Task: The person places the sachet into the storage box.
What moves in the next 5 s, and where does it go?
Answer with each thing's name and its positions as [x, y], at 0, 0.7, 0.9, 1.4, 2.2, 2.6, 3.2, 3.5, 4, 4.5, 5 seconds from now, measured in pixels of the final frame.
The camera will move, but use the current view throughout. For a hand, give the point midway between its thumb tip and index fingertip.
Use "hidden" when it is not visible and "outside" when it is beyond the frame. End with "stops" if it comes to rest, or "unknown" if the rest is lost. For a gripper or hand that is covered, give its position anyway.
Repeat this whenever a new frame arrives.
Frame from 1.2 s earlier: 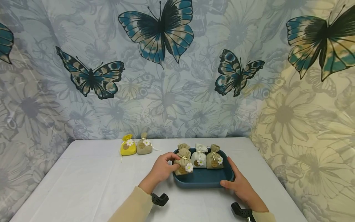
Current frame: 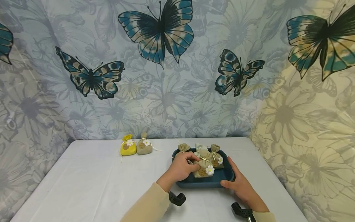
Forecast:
beige sachet with white flower: [204, 167] [218, 167] [220, 171] stops
left hand: [206, 165] [220, 165] [222, 165] [220, 164] [184, 146] [160, 147] [131, 143] [127, 142] [129, 145] stops

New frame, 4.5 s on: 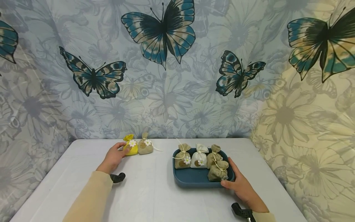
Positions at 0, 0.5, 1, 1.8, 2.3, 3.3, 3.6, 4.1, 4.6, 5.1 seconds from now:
yellow sachet with white flower: [131, 147] [131, 148] [132, 150] [134, 160] [141, 173] [178, 162] [192, 164] [204, 163] [201, 167] [205, 171]
left hand: [132, 147] [132, 146] [135, 150] [137, 158] [146, 169] [181, 160] [195, 162] [206, 160] [206, 166] [210, 169]

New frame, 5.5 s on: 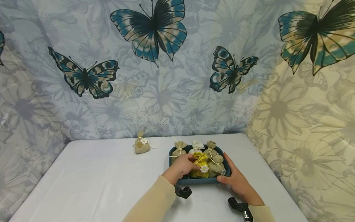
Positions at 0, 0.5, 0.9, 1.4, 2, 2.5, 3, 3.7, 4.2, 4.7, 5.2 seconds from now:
beige sachet with white flower: [142, 145] [142, 145] [142, 145] [142, 145] [142, 145] [147, 148] [150, 148] [154, 153] [156, 154] stops
left hand: [205, 165] [198, 157] [171, 144] [139, 140] [143, 144] [149, 149] [154, 148] [158, 152] [159, 157] stops

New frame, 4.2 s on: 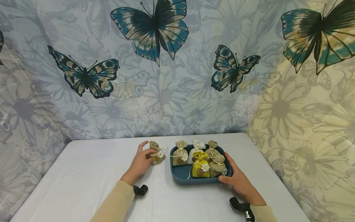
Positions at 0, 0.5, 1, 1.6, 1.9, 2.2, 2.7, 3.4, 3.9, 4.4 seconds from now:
beige sachet with white flower: [157, 154] [157, 155] [158, 156] [154, 156] [157, 152] [169, 155] [183, 162] [183, 166] stops
left hand: [160, 157] [161, 157] [162, 158] [157, 155] [160, 152] [171, 154] [186, 160] [187, 164] [185, 161] [178, 159]

